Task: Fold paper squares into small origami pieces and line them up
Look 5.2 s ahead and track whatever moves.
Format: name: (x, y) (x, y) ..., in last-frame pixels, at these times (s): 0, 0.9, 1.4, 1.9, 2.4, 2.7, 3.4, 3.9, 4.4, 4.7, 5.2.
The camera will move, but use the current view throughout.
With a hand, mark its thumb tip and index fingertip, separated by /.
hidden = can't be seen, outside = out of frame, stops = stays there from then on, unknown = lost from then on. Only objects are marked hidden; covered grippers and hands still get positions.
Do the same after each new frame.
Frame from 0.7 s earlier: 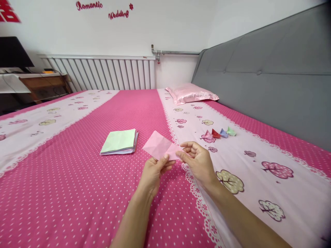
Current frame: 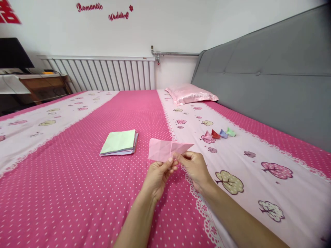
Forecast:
pink origami paper: (167, 149) (162, 148) (174, 155) (178, 152) (178, 154) (178, 153) (173, 147) (172, 149) (168, 151) (170, 153) (173, 155)
left hand: (174, 159)/(176, 160) (170, 159)/(171, 160) (176, 166)/(176, 167) (173, 159)/(173, 161) (165, 156)/(167, 149) (168, 155)/(169, 150) (173, 158)/(169, 149) (175, 159)/(167, 145) (177, 160)/(177, 162) (179, 163)/(178, 167) (179, 165)/(177, 170)
right hand: (175, 154)/(174, 159) (203, 135)/(200, 135) (182, 158)/(179, 145) (180, 159)/(176, 154) (182, 158)/(176, 148) (183, 158)/(178, 156) (181, 151)/(183, 155) (180, 151)/(185, 142) (175, 155)/(177, 163) (183, 148)/(186, 159) (200, 137)/(200, 142)

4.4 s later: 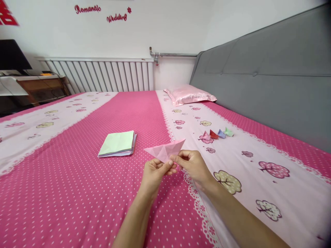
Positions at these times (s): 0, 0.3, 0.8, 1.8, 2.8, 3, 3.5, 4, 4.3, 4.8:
pink origami paper: (165, 152) (168, 154) (171, 156) (176, 158) (179, 163) (179, 164) (182, 171) (181, 162) (177, 161) (176, 163)
left hand: (175, 161)/(175, 163) (176, 164)/(176, 168) (177, 166)/(175, 171) (172, 162)/(175, 163) (173, 165)/(176, 167) (172, 165)/(175, 167) (172, 168)/(171, 172) (174, 161)/(175, 152) (180, 163)/(181, 153) (170, 162)/(173, 153)
right hand: (173, 156)/(174, 164) (180, 149)/(184, 160) (197, 137)/(197, 142) (185, 155)/(181, 153) (183, 160)/(178, 154) (183, 160)/(177, 154) (176, 169)/(170, 158) (179, 155)/(173, 148) (180, 159)/(171, 151) (180, 158)/(171, 153)

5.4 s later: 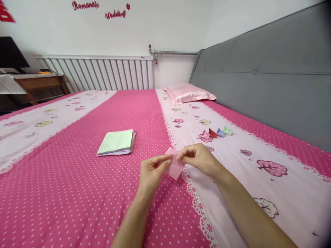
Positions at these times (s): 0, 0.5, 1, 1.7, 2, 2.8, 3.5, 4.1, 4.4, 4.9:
pink origami paper: (174, 164) (174, 167) (173, 164) (175, 170) (177, 169) (185, 160) (172, 171) (170, 168) (170, 168) (171, 164)
left hand: (173, 161)/(172, 155) (172, 159)/(172, 157) (168, 158)/(170, 154) (170, 158)/(171, 157) (173, 159)/(173, 157) (168, 158)/(169, 162) (171, 159)/(176, 165) (165, 158)/(169, 159) (164, 159)/(168, 160) (169, 163)/(173, 157)
right hand: (179, 159)/(177, 160) (177, 162)/(173, 154) (176, 156)/(174, 157) (178, 161)/(175, 147) (176, 158)/(173, 150) (187, 143)/(186, 146) (177, 158)/(169, 150) (181, 183)/(171, 167) (178, 172)/(170, 166) (180, 164)/(170, 162)

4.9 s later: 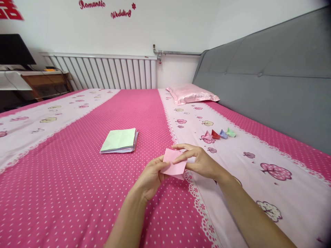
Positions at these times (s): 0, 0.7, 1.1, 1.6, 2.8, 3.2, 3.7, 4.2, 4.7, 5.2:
pink origami paper: (174, 163) (177, 161) (177, 162) (177, 163) (176, 169) (170, 168) (172, 153) (176, 157) (176, 161) (170, 158)
left hand: (172, 162)/(177, 156) (175, 166)/(181, 151) (174, 159)/(181, 154) (174, 158)/(181, 158) (177, 160)/(177, 164) (174, 158)/(173, 167) (177, 162)/(175, 159) (178, 165)/(179, 153) (165, 152)/(175, 152) (157, 147)/(168, 151)
right hand: (183, 163)/(173, 161) (175, 159)/(176, 159) (178, 155)/(184, 154) (181, 153)/(182, 146) (180, 160)/(181, 160) (178, 165)/(179, 164) (179, 156)/(180, 155) (180, 156)/(178, 154) (181, 155)/(175, 151) (186, 167)/(176, 154)

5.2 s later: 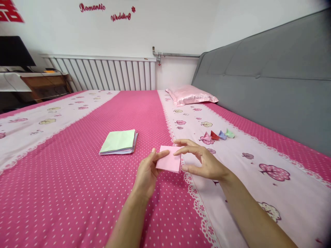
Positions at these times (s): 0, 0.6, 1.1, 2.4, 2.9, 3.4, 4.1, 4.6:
pink origami paper: (169, 159) (171, 160) (175, 163) (174, 161) (173, 161) (174, 161) (174, 165) (169, 167)
left hand: (157, 149)/(168, 152) (159, 150)/(170, 153) (169, 156)/(178, 154) (169, 156)/(171, 147) (167, 156)/(170, 147) (170, 156)/(171, 148) (173, 159)/(175, 156) (171, 158)/(171, 163)
right hand: (185, 168)/(175, 155) (179, 163)/(176, 160) (176, 162)/(175, 161) (181, 156)/(179, 149) (181, 159)/(181, 149) (182, 154)/(182, 155) (181, 156)/(184, 151) (180, 156)/(180, 153)

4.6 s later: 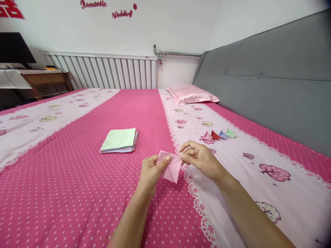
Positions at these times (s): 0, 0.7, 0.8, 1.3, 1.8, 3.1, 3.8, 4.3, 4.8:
pink origami paper: (170, 166) (178, 177) (179, 176) (173, 167) (170, 164) (170, 166) (169, 170) stops
left hand: (171, 157)/(172, 162) (183, 167)/(176, 177) (183, 167)/(175, 178) (174, 159)/(177, 162) (170, 156)/(172, 160) (173, 158)/(175, 159) (173, 157)/(172, 163) (168, 154)/(170, 163) (165, 155)/(169, 157)
right hand: (180, 155)/(181, 152) (174, 158)/(176, 162) (175, 157)/(178, 162) (175, 163)/(177, 157) (182, 153)/(177, 146) (175, 158)/(179, 158) (173, 162)/(178, 156) (178, 156)/(178, 152) (179, 163)/(168, 156)

